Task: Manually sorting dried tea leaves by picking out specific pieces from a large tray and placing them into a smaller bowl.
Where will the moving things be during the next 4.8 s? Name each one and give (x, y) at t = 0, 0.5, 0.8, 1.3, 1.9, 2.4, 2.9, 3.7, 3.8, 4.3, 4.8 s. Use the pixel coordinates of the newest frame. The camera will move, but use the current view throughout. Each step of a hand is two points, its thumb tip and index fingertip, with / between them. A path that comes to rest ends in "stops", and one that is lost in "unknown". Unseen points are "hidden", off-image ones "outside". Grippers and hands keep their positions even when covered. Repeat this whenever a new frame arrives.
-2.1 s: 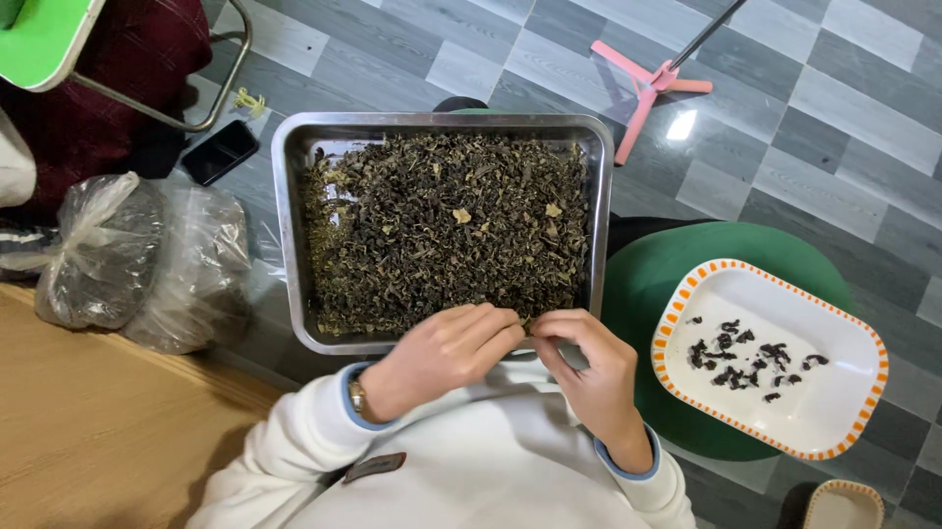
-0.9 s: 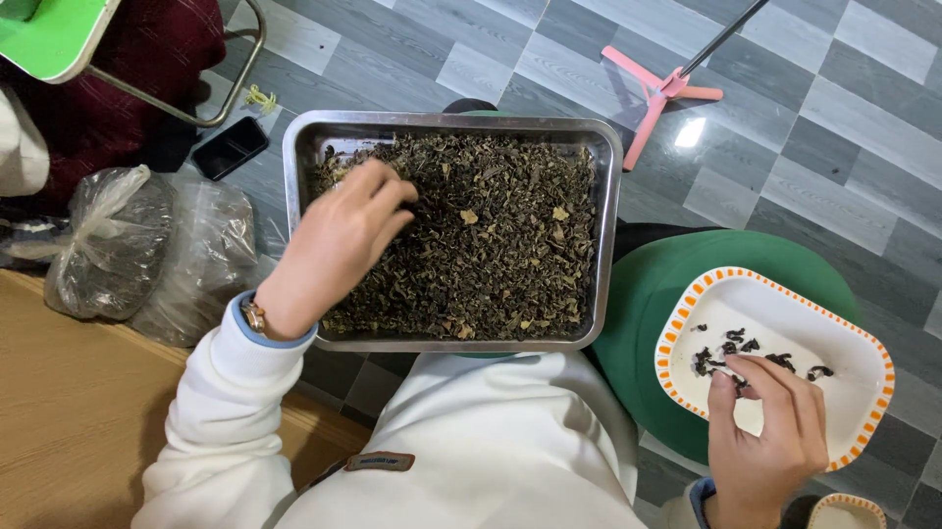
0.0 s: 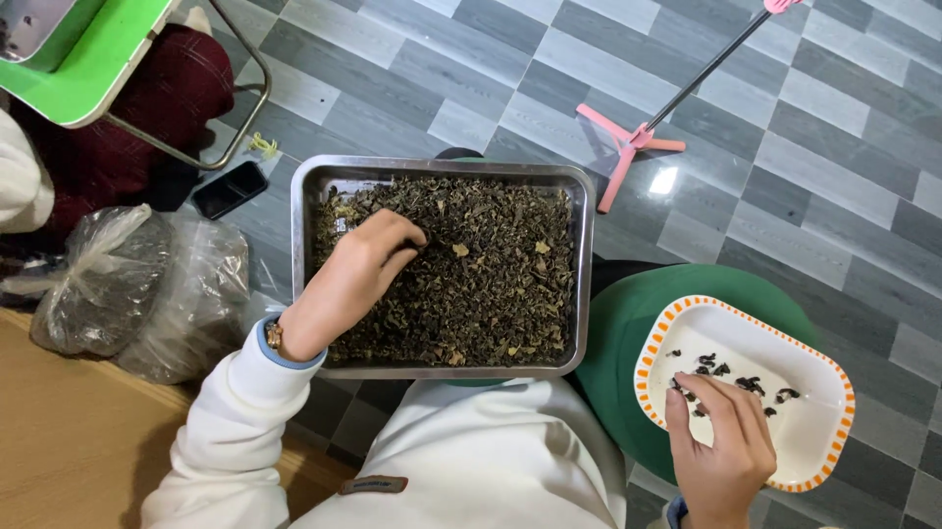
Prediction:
left hand: (412, 261)/(420, 241) (416, 241)/(427, 210) (418, 240)/(429, 204) (412, 235)/(419, 206) (414, 240)/(423, 226) (411, 237)/(419, 228) (439, 243)/(442, 227) (580, 399)/(605, 378) (586, 412)/(610, 395) (513, 362)/(512, 353) (423, 300)/(400, 256)
right hand: (673, 394)/(684, 381) (664, 386)/(672, 371) (655, 382)/(665, 373) (648, 386)/(655, 374) (625, 389)/(633, 372) (607, 392)/(614, 375) (598, 392)/(607, 375) (593, 342)/(568, 339) (619, 345)/(599, 346) (748, 358)/(747, 380) (712, 374)/(725, 370)

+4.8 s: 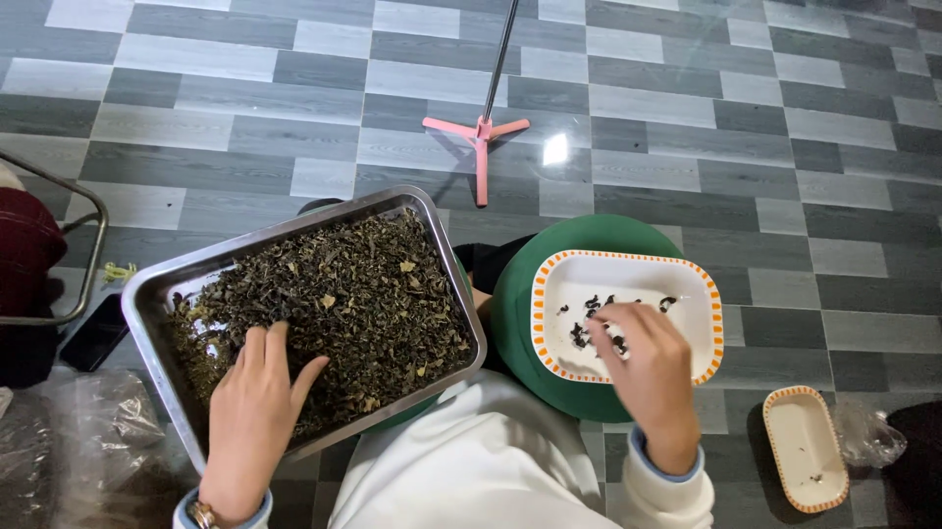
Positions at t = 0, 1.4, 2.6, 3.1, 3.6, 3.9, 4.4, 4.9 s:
dried tea leaf with stem: hidden hidden hidden (274, 272) (311, 337) (344, 340) (363, 339) (366, 344)
left hand: (315, 358)/(274, 326) (298, 307)/(300, 277) (290, 297)/(289, 283) (270, 282)/(268, 275) (306, 341)/(301, 332) (334, 343)/(336, 336) (347, 343)/(351, 340) (358, 345)/(361, 338)
right hand: (589, 325)/(597, 319) (477, 391)/(486, 387) (476, 390)/(486, 389) (477, 392)/(483, 386) (425, 374)/(426, 366) (355, 347)/(343, 333) (377, 332)/(369, 336) (377, 337)/(369, 342)

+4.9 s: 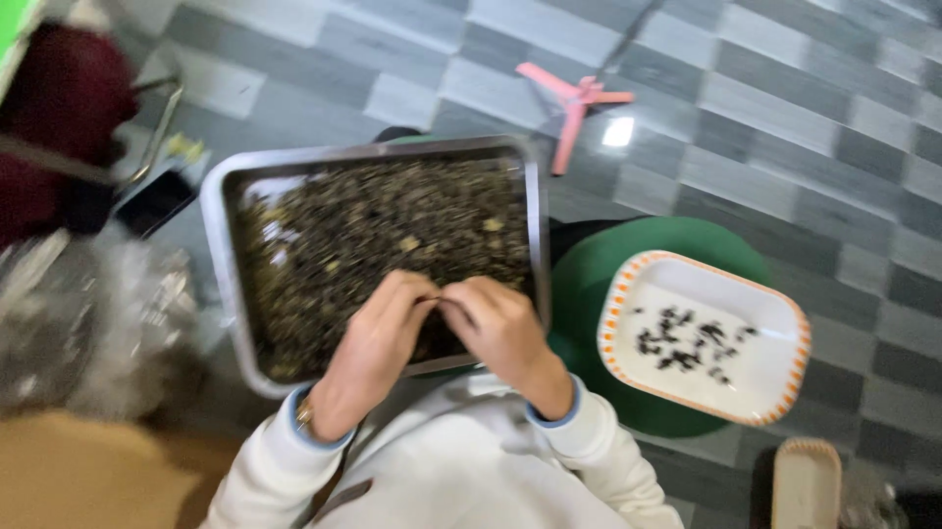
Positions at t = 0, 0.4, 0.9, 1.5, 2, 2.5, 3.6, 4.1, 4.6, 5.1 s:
left hand: (431, 297)/(438, 291) (403, 296)/(410, 284) (333, 256)/(335, 262) (372, 248)/(383, 239) (476, 331)/(466, 273) (280, 229)/(270, 223) (326, 230)/(325, 206) (332, 256)/(313, 212) (352, 248)/(356, 209) (356, 242)/(352, 220)
right hand: (447, 293)/(441, 297) (448, 295)/(453, 295) (443, 294)/(449, 291) (408, 287)/(375, 284) (478, 281)/(465, 302) (697, 330)/(679, 326) (609, 326)/(610, 317) (535, 332)/(535, 319) (529, 336)/(530, 321) (527, 336)/(528, 321)

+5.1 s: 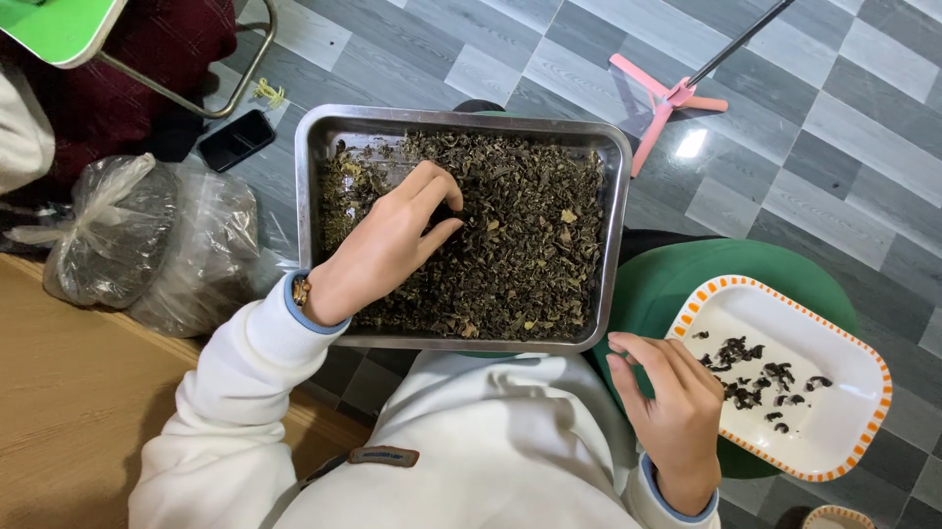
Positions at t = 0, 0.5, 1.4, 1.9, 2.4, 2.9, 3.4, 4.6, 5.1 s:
left hand: (451, 229)/(454, 206) (444, 233)/(443, 221) (493, 281)/(492, 279) (496, 283)/(497, 275) (503, 288)/(512, 282) (483, 277)/(489, 278) (503, 297)/(498, 306) (381, 211)/(382, 199) (380, 214)/(377, 197)
right hand: (611, 355)/(617, 340) (601, 359)/(608, 341) (511, 281)/(507, 277) (515, 279)/(512, 280) (517, 286)/(514, 293) (520, 280)/(519, 285) (515, 296)/(508, 299) (719, 374)/(732, 361) (696, 369)/(708, 354)

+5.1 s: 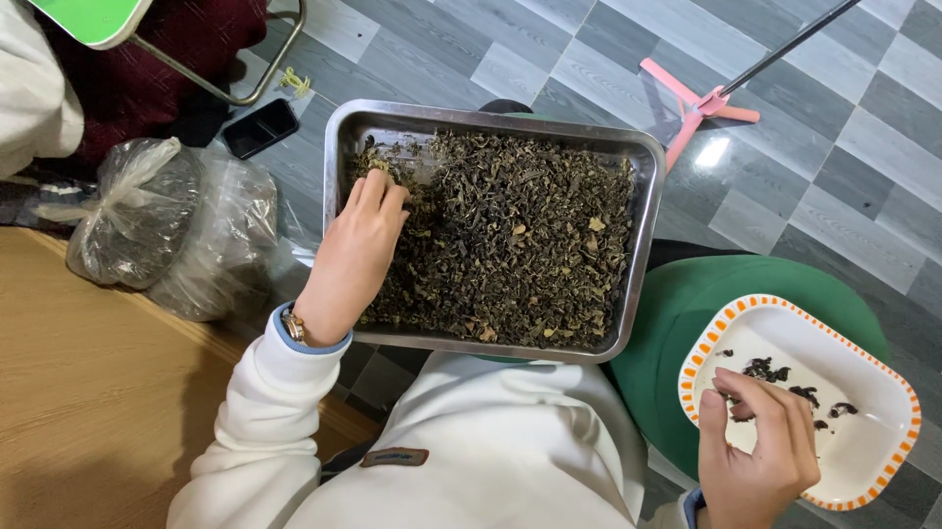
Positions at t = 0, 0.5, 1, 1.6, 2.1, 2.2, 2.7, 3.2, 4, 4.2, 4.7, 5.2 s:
small dark tea leaf piece: hidden hidden hidden hidden hidden hidden hidden hidden hidden hidden (533, 313) (826, 406)
left hand: (402, 216)/(401, 198) (412, 218)/(411, 205) (417, 219)/(416, 198) (402, 222)/(421, 196) (406, 221)/(416, 205) (408, 221)/(416, 208) (413, 224)/(415, 216) (430, 266)/(442, 244) (488, 314)/(494, 293) (492, 318)/(500, 300) (513, 323)/(513, 300) (420, 237)/(416, 229)
right hand: (712, 393)/(726, 379) (686, 389)/(698, 378) (667, 381)/(679, 368) (665, 381)/(676, 365) (655, 384)/(665, 367) (656, 384)/(664, 368) (648, 380)/(655, 363) (556, 360)/(557, 338) (513, 311)/(512, 283) (521, 315)/(523, 292) (556, 324)/(559, 313) (815, 420)/(823, 413)

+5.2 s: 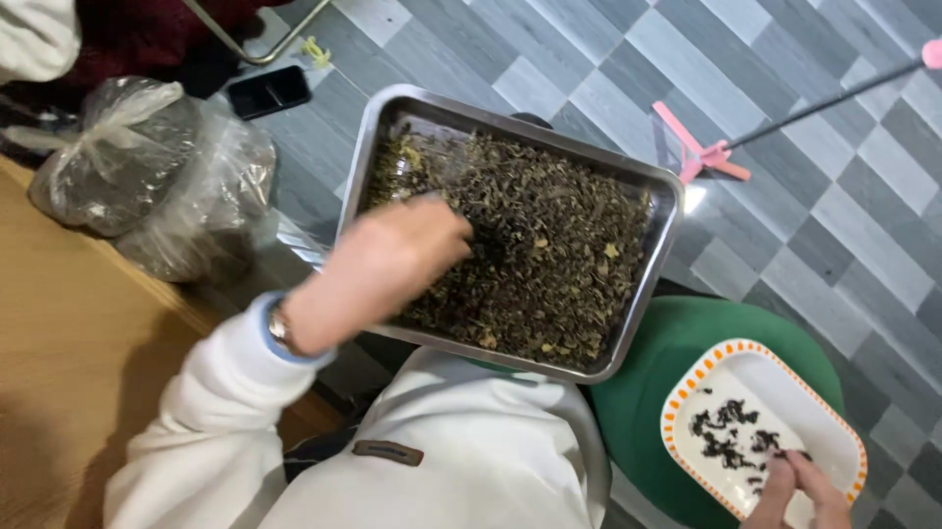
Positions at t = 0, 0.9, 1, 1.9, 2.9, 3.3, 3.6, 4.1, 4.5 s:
left hand: (462, 242)/(460, 234) (443, 190)/(451, 175) (447, 187)/(458, 172) (518, 181)/(533, 176) (548, 290)/(570, 286) (545, 295)/(554, 285) (542, 296)/(552, 284) (546, 305)/(557, 297) (541, 304)/(551, 297)
right hand: (780, 467)/(788, 462) (716, 425)/(733, 419) (713, 415)/(727, 412) (674, 400)/(690, 398) (551, 296)/(551, 284) (563, 292)/(552, 304) (569, 294)/(555, 315) (581, 292)/(569, 318) (595, 293)/(581, 318)

